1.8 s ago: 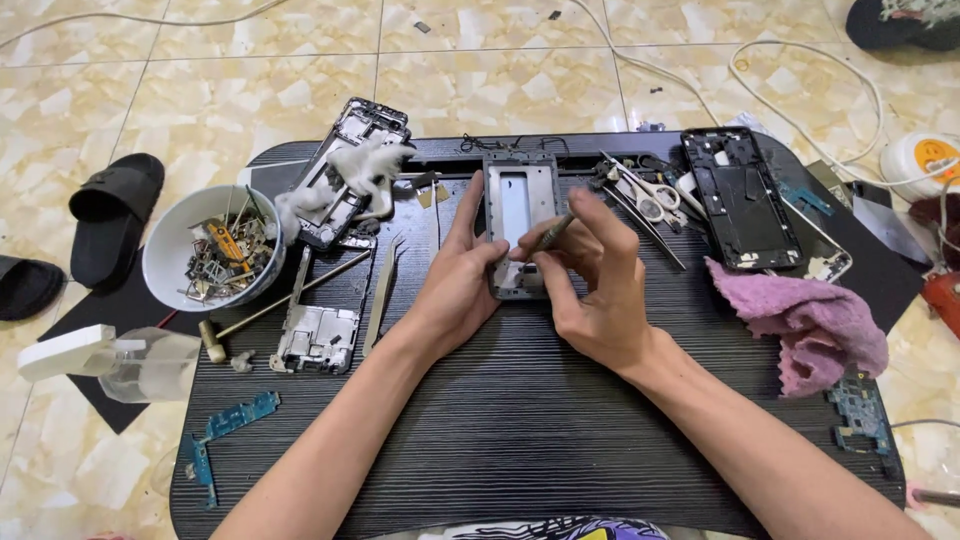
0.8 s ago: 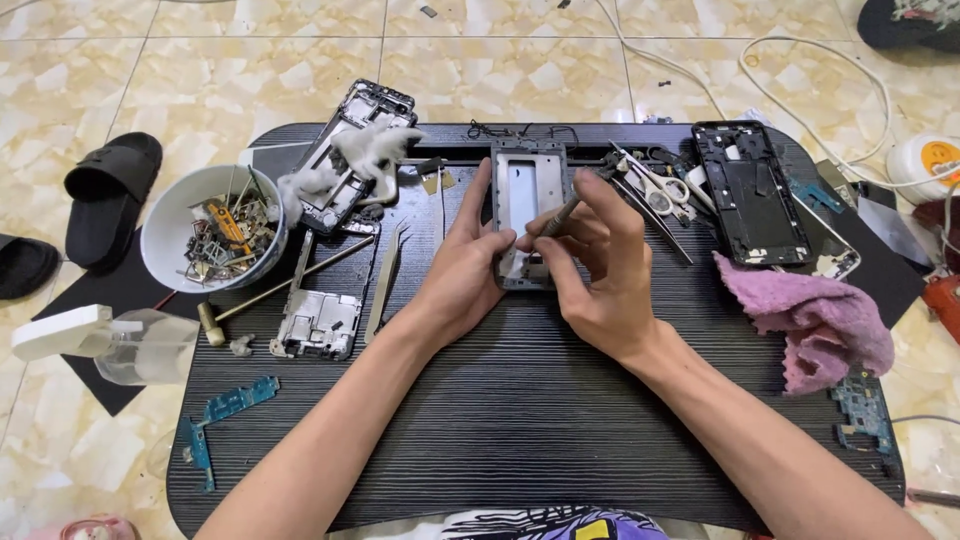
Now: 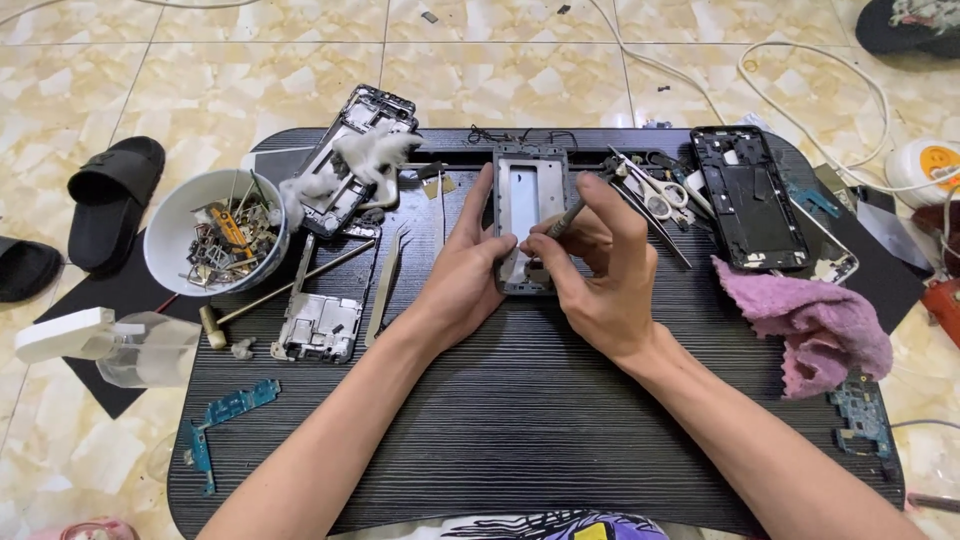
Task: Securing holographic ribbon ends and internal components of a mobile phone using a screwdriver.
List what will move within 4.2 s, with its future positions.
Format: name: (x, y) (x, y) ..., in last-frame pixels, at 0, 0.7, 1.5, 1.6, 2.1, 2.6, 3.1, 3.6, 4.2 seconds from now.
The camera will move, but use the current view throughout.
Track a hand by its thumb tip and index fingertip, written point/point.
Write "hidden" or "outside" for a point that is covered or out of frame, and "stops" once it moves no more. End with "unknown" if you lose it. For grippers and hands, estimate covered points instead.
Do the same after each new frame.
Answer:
opened gray smartphone: (531, 220) (533, 220) (541, 238) (539, 242) (540, 243) (541, 244) (540, 234) (545, 254) (542, 250)
silver precision screwdriver: (561, 224) (545, 237) (619, 170) (604, 160) (500, 164) (509, 164) (591, 177) (550, 165) (552, 165)
left hand: (513, 246)/(485, 168) (514, 248)/(487, 171) (512, 257)/(499, 190) (508, 260)/(496, 192) (513, 253)/(495, 197) (516, 251)/(495, 194) (516, 219)/(519, 208) (533, 243)/(538, 232) (532, 236)/(542, 228)
right hand: (541, 237)/(591, 173) (535, 251)/(555, 187) (588, 183)/(678, 118) (575, 171)/(661, 108) (511, 162)/(524, 150) (518, 161)/(534, 150) (617, 164)/(646, 141) (558, 161)/(585, 146) (559, 163)/(588, 145)

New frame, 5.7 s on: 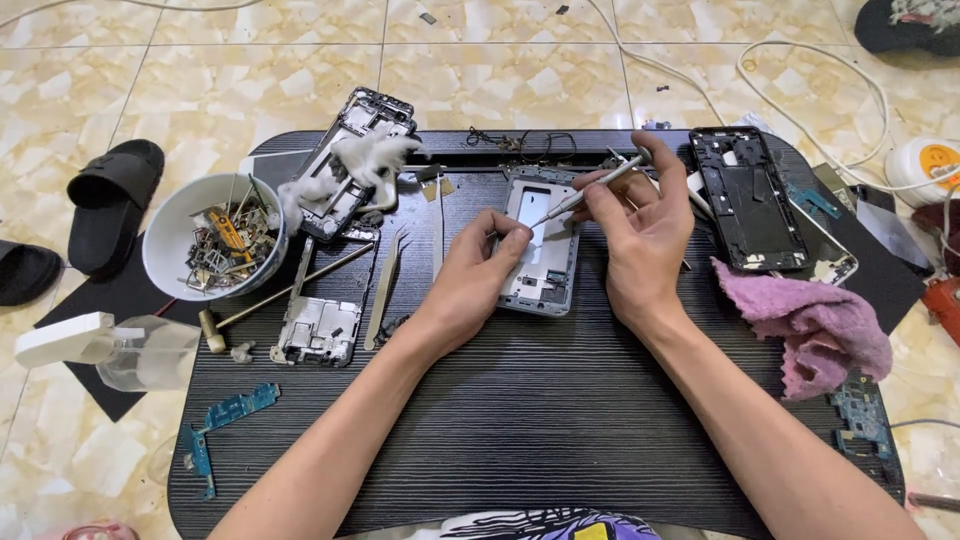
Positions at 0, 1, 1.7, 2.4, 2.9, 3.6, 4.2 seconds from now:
left hand: (524, 235)/(529, 245) (537, 232)/(533, 249) stops
right hand: (590, 188)/(641, 134) (593, 186)/(655, 118) (593, 192)/(647, 128) (597, 192)/(648, 128) (596, 191)/(650, 120) stops

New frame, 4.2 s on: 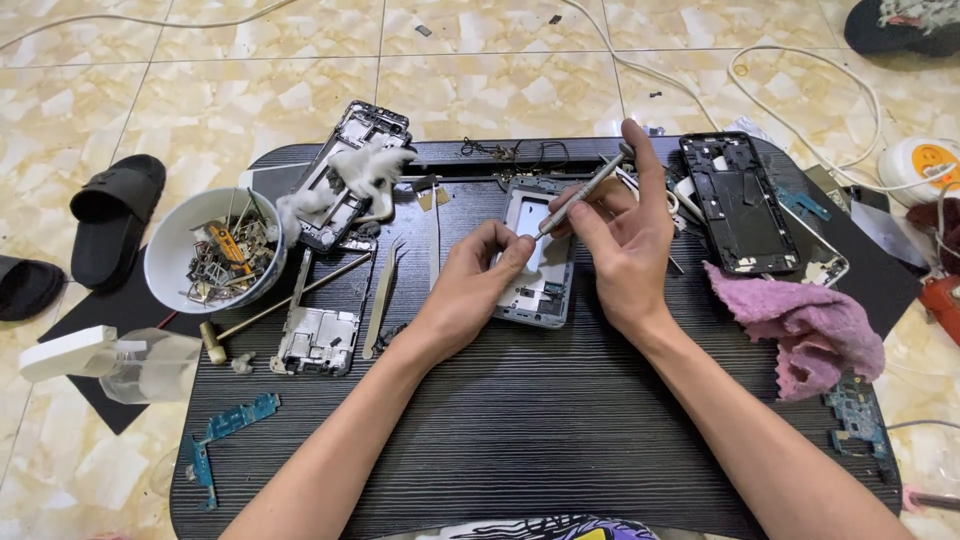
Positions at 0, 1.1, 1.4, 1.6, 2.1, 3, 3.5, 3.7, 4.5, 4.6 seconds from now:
silver precision screwdriver: (581, 193) (587, 195) (589, 195) (589, 194) (590, 196) (587, 198) (588, 199) (587, 199) (602, 179) (598, 172)
left hand: (532, 239)/(525, 265) (533, 234)/(530, 264) (535, 248)/(531, 259) (533, 248)/(532, 258) (533, 246)/(534, 256) (536, 249)/(532, 263) (536, 249)/(532, 262) (538, 250)/(534, 263) (562, 264)/(493, 189) (559, 267)/(491, 195)
right hand: (577, 206)/(636, 124) (581, 205)/(641, 132) (586, 202)/(649, 132) (584, 204)/(650, 130) (587, 203)/(645, 135) (578, 209)/(641, 137) (578, 211)/(641, 137) (577, 211)/(641, 136) (593, 187)/(669, 121) (588, 181)/(668, 113)

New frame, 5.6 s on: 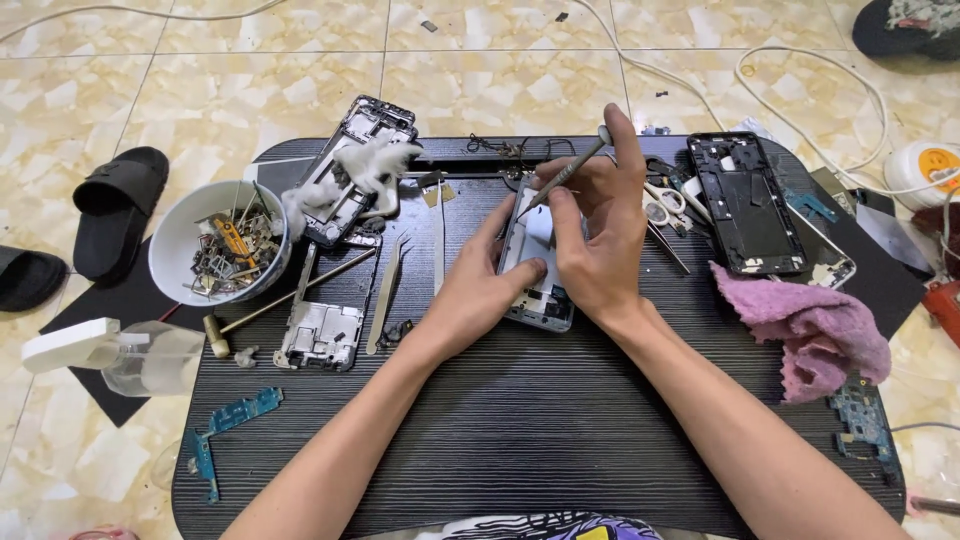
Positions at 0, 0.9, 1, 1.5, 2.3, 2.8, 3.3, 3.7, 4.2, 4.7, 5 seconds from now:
silver precision screwdriver: (564, 175) (554, 177) (553, 176) (553, 177) (545, 181) stops
right hand: (559, 186)/(621, 111) (533, 194)/(591, 118) (538, 193)/(594, 118) (531, 197)/(589, 120) (527, 204)/(577, 123) (525, 205)/(577, 121) (525, 205)/(572, 125) (526, 203)/(579, 122) (524, 206)/(565, 126) (527, 203)/(567, 123) (523, 203)/(571, 115)

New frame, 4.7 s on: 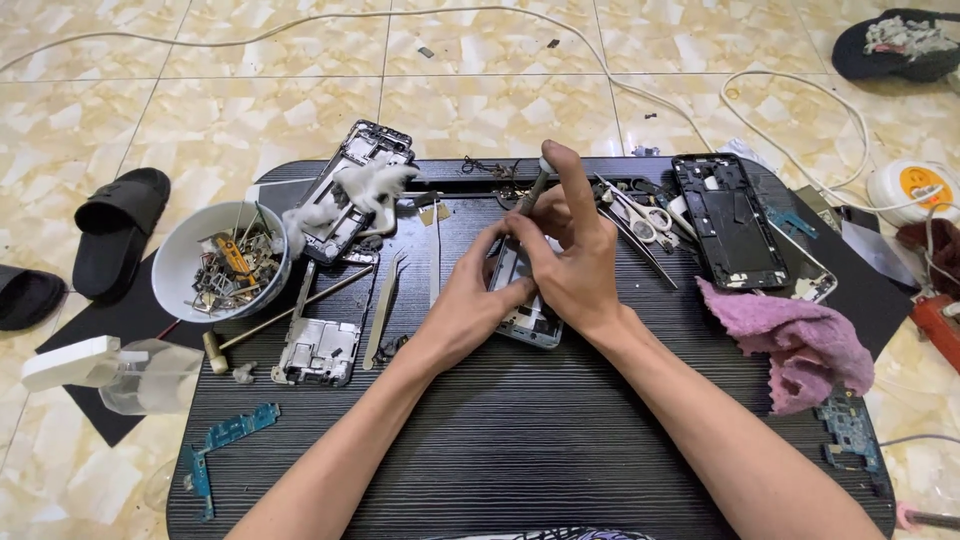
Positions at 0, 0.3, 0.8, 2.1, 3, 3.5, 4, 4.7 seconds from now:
opened gray smartphone: (530, 273) (530, 271) (531, 272) (529, 274) (529, 274) (533, 274) (529, 276) (536, 254)
silver precision screwdriver: (531, 197) (532, 194) (533, 193) (532, 198) (531, 199) (542, 196) (536, 201) (608, 185)
left hand: (537, 289)/(512, 226) (540, 284)/(515, 221) (538, 286)/(514, 225) (538, 293)/(516, 227) (533, 294)/(516, 227) (539, 289)/(511, 220) (529, 293)/(507, 238) (525, 262)/(514, 232)
right hand: (519, 216)/(556, 140) (516, 216)/(559, 133) (518, 216)/(561, 137) (516, 215)/(557, 141) (517, 213)/(555, 142) (522, 208)/(575, 139) (521, 214)/(568, 144) (594, 186)/(670, 130)

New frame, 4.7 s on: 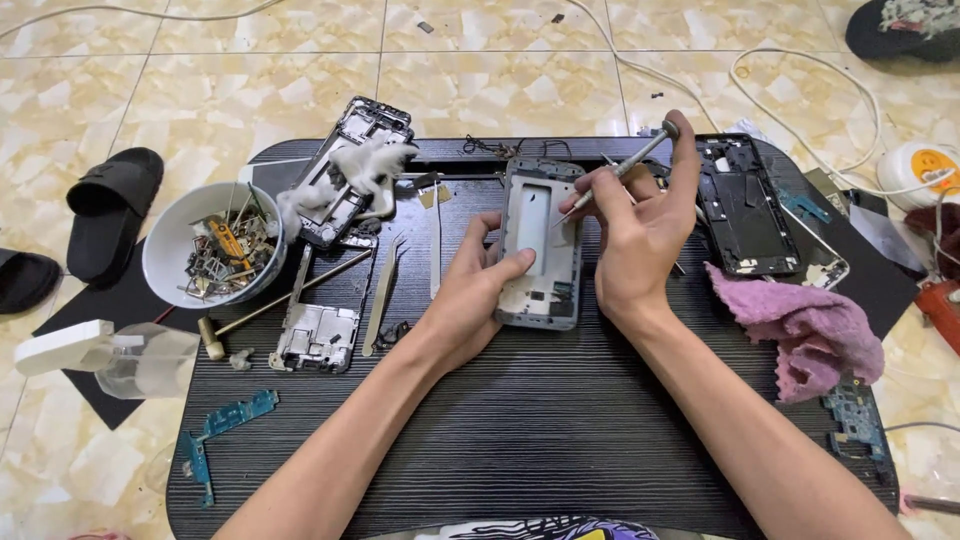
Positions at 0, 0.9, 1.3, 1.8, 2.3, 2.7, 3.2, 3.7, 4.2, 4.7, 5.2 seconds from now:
opened gray smartphone: (542, 245) (540, 279) (531, 273) (530, 273) (531, 272) (522, 259) (522, 244) stops
silver precision screwdriver: (617, 172) (608, 166) (524, 170) (444, 223) (446, 220) (564, 194) (579, 203) (582, 210) (579, 205) stops
left hand: (530, 252)/(519, 222) (537, 276)/(503, 201) (527, 282)/(502, 213) (526, 272)/(513, 236) (524, 268)/(509, 229) (508, 231)/(495, 214) (524, 235)/(519, 230) (520, 235)/(517, 234) (525, 241)/(522, 240) (536, 254)/(531, 249) (535, 255)/(530, 248)
right hand: (602, 174)/(682, 115) (587, 172)/(670, 125) (518, 167)/(552, 143) (449, 224)/(465, 219) (441, 222)/(457, 214) (582, 181)/(612, 166) (602, 187)/(633, 166) (585, 197)/(633, 161) (578, 194)/(629, 169) (582, 189)/(632, 158) (583, 190)/(629, 155)

